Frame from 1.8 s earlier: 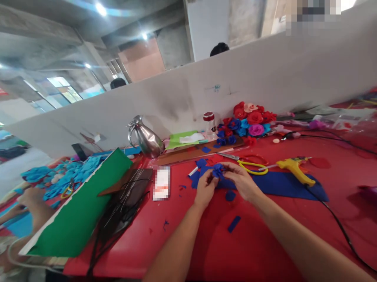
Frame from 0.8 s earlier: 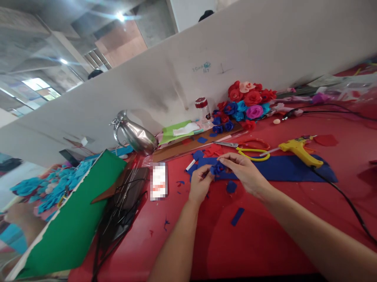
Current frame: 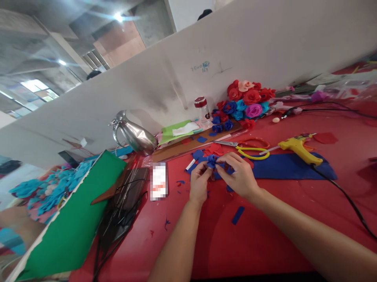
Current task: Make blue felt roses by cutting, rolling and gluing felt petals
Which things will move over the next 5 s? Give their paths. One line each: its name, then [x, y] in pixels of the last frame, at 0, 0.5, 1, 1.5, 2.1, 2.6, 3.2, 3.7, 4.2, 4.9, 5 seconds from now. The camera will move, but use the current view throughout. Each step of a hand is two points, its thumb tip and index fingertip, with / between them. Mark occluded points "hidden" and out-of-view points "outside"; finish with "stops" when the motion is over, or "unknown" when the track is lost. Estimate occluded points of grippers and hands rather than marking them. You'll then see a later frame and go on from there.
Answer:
right hand: [219, 165]/[216, 166] [219, 168]/[214, 168] [218, 169]/[214, 169] [221, 166]/[217, 168] [217, 167]/[215, 168] [218, 167]/[216, 168] [219, 174]/[216, 175] [218, 164]/[216, 167] [219, 166]/[219, 169] stops

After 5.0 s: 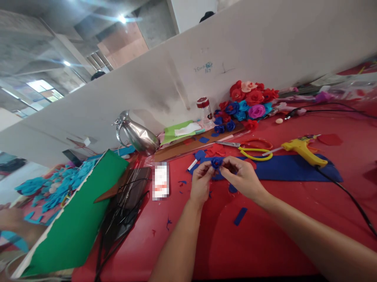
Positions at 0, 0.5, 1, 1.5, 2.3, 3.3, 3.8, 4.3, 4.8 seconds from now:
blue felt rose: [216, 163] [213, 162] [214, 164] [206, 159] [190, 156] [200, 159] [192, 167] [201, 183] [207, 182]
yellow hot glue gun: [302, 149] [302, 149] [302, 149] [302, 149] [302, 149] [302, 149] [311, 137] [320, 126] [254, 210]
blue felt petal: hidden hidden hidden hidden hidden [217, 169] [207, 176] [215, 197] [221, 201]
left hand: [216, 167]/[216, 166] [215, 167]/[213, 164] [216, 168]/[212, 164] [210, 164]/[206, 162] [196, 158]/[194, 163] [218, 163]/[211, 169] [210, 169]/[203, 171] [213, 194]/[210, 196] [216, 197]/[214, 194]
right hand: [220, 169]/[220, 171] [220, 168]/[220, 169] [220, 171]/[220, 172] [236, 154]/[236, 153] [238, 169]/[238, 170] [216, 167]/[219, 166] unknown

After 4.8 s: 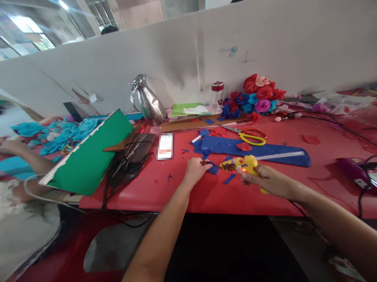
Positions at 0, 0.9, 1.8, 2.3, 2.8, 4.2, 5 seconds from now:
blue felt rose: [206, 154] [208, 154] [207, 156] [207, 141] [208, 141] [213, 135] [212, 135]
yellow hot glue gun: [244, 165] [237, 168] hidden hidden [289, 140] stops
blue felt petal: [214, 169] [213, 168] [214, 169] [216, 154] [219, 145] [221, 134] [221, 135]
left hand: [211, 166]/[209, 164] [210, 168]/[209, 167] [211, 168]/[209, 166] [212, 150]/[215, 149] [211, 151]/[212, 146] [214, 140]/[213, 149] [213, 140]/[213, 149]

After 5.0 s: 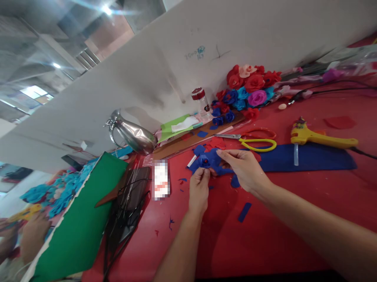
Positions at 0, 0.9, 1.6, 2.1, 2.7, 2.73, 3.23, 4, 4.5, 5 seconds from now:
blue felt rose: [206, 161] [206, 161] [208, 161] [207, 162] [208, 162] [208, 162] [211, 163] [205, 168] [206, 167] [198, 157]
right hand: [215, 151]/[216, 158] [213, 154]/[213, 163] [213, 167]/[214, 167] [206, 168]/[208, 168] [208, 169]/[208, 167] [208, 169]/[208, 167] [205, 171]/[207, 170] [212, 168]/[209, 171] [216, 166]/[209, 165] [224, 149]/[222, 145]

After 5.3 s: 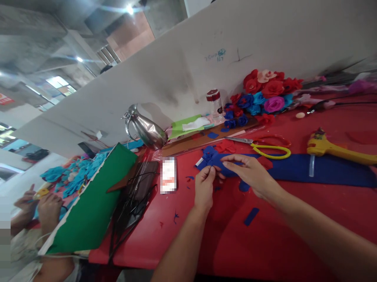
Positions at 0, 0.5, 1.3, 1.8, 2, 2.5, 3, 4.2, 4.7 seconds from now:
blue felt rose: [211, 157] [217, 161] [217, 165] [219, 167] [226, 172] [227, 176] [227, 173] [203, 158] [201, 150]
left hand: [215, 166]/[221, 171] [222, 170]/[226, 180] [218, 173]/[221, 173] [213, 171]/[222, 173] [212, 171]/[219, 168] [210, 172]/[218, 169] [211, 171]/[220, 168] [205, 164]/[205, 163] [205, 156]/[204, 155]
right hand: [222, 163]/[220, 163] [219, 167]/[219, 170] [216, 174]/[213, 169] [224, 159]/[221, 166] [227, 156]/[224, 167] [226, 157]/[225, 174] [228, 155]/[224, 174] [266, 156]/[257, 146] [267, 148]/[260, 140]

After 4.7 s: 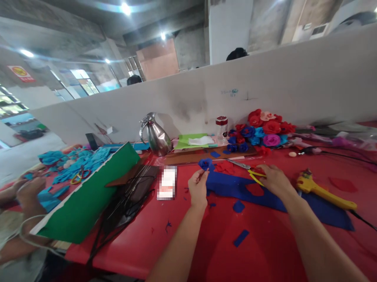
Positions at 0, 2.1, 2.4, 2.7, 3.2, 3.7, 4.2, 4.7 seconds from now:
blue felt rose: [205, 164] [201, 164] [201, 164] [202, 164] [200, 164] [197, 163] stops
yellow-handled scissors: [252, 172] [227, 191] [226, 190] [226, 190] [225, 189] [225, 190] [224, 190] [230, 184]
left hand: [208, 170]/[207, 170] [204, 171]/[202, 172] [204, 172]/[203, 172] [204, 172]/[202, 172] [202, 171]/[201, 171] [196, 169]/[195, 169] [193, 169]/[193, 168] [196, 169]/[195, 168]
right hand: [263, 176]/[258, 167] [218, 190]/[215, 189] [217, 190]/[215, 189] [217, 191]/[215, 189] [214, 189]/[216, 190] [213, 190]/[216, 191] [212, 190]/[216, 192] [220, 183]/[223, 182]

